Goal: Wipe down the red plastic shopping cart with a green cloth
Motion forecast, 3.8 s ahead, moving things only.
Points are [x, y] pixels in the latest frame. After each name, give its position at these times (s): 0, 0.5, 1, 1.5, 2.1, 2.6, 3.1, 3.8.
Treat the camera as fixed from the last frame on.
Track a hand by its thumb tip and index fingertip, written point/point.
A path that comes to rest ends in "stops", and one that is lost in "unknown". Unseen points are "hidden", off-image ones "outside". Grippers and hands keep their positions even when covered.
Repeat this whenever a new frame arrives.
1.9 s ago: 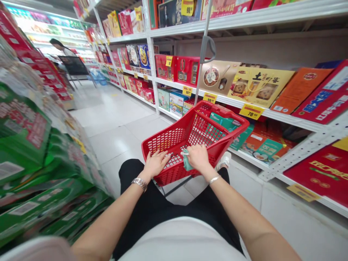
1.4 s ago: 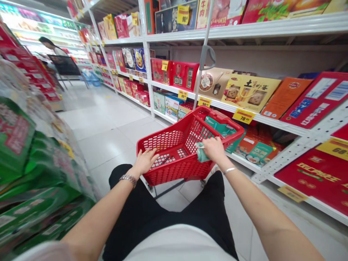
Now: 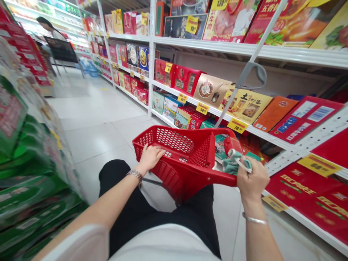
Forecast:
red plastic shopping cart: [186, 158] [184, 152] [184, 153] [183, 149] [185, 152] [184, 148] [186, 144] [183, 142]
green cloth: [234, 164] [212, 153] [206, 151] [182, 164] [204, 151] [178, 169] [199, 160] [202, 161]
left hand: [164, 151]/[164, 153] [173, 158]/[171, 156] [159, 162]/[155, 163] [167, 173]/[161, 162] [158, 155]/[158, 152] [160, 152]/[158, 152] [179, 173]/[176, 163] [185, 171]/[187, 165]
right hand: [242, 159]/[240, 159] [201, 160]/[198, 155] [213, 152]/[209, 146] [182, 162]/[180, 160] [204, 161]/[197, 153] [180, 177]/[170, 172] [201, 168]/[195, 164] [202, 163]/[201, 155]

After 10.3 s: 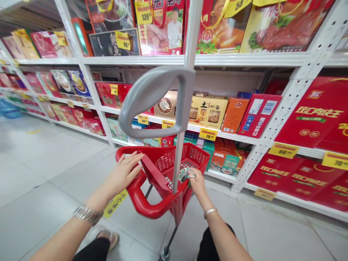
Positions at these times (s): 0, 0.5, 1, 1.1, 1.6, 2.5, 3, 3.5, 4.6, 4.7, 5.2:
red plastic shopping cart: [166, 173] [161, 172] [160, 174] [163, 176] [167, 176] [165, 179] [156, 185] [147, 185] [159, 179] stops
green cloth: [185, 175] [179, 179] [190, 189] [198, 190] [214, 185] [195, 174] [185, 206] [198, 178] [176, 184] [163, 199] [191, 156]
left hand: [141, 165]/[144, 156] [141, 166]/[144, 163] [147, 175]/[146, 171] [153, 177]/[150, 169] [137, 175]/[141, 166] [152, 209]/[160, 188] [153, 184]/[160, 171] [145, 180]/[148, 175] [138, 208]/[138, 202] [137, 208]/[138, 201] [143, 217]/[142, 209]
right hand: [189, 171]/[185, 171] [183, 174]/[179, 173] [198, 181]/[193, 180] [203, 185]/[199, 184] [212, 191]/[211, 181] [199, 181]/[196, 172] [193, 215]/[187, 204] [207, 176]/[201, 174] [166, 190]/[167, 192] [153, 207]/[155, 207] [191, 158]/[188, 155]

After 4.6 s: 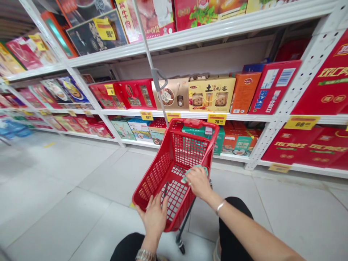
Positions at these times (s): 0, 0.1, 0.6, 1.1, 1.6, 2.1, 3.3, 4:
red plastic shopping cart: [177, 170] [176, 170] [179, 171] [182, 172] [184, 172] [185, 172] [169, 176] [162, 175]
green cloth: [195, 173] [186, 188] [203, 144] [184, 202] [200, 163] [187, 223] [195, 166] [197, 166]
left hand: [163, 199]/[162, 193] [163, 199]/[162, 193] [170, 205]/[167, 199] [152, 191]/[145, 181] [162, 194]/[153, 185] [157, 193]/[150, 184] [151, 200]/[147, 189] [128, 189]/[123, 183]
right hand: [186, 180]/[187, 181] [178, 196]/[179, 196] [204, 146]/[200, 143] [187, 206]/[182, 203] [201, 163]/[198, 162] [187, 231]/[190, 226] [196, 166]/[194, 165] [199, 168]/[198, 168]

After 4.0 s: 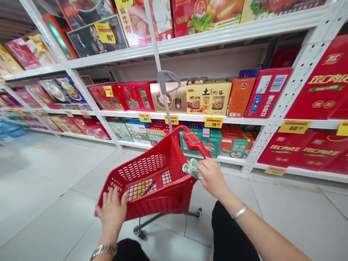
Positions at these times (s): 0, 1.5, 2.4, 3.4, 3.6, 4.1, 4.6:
red plastic shopping cart: [158, 178] [135, 188] [140, 178] [149, 187] [155, 186] [160, 185] [159, 183]
green cloth: [192, 168] [165, 176] [153, 194] [196, 171] [184, 186] [165, 196] [189, 189]
left hand: [123, 192]/[118, 185] [84, 234]/[88, 211] [128, 231]/[129, 202] [79, 213]/[88, 197] [83, 209]/[93, 196] [78, 204]/[90, 195] [121, 207]/[109, 201]
right hand: [195, 171]/[194, 170] [167, 180]/[165, 178] [161, 196]/[149, 191] [198, 170]/[196, 171] [180, 188]/[176, 188] [171, 202]/[160, 195] [196, 197]/[184, 188]

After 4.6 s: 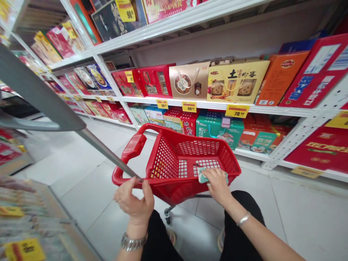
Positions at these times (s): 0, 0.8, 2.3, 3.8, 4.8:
red plastic shopping cart: [177, 165] [177, 165] [164, 162] [166, 168] [178, 162]
green cloth: [204, 175] [218, 174] [191, 205] [203, 200] hidden
left hand: [145, 181]/[136, 174] [171, 164]/[164, 161] [178, 171]/[171, 167] [185, 197]/[180, 184] [186, 193]/[181, 184]
right hand: [211, 183]/[199, 173] [228, 180]/[217, 170] [195, 205]/[186, 196] [202, 196]/[199, 197] unknown

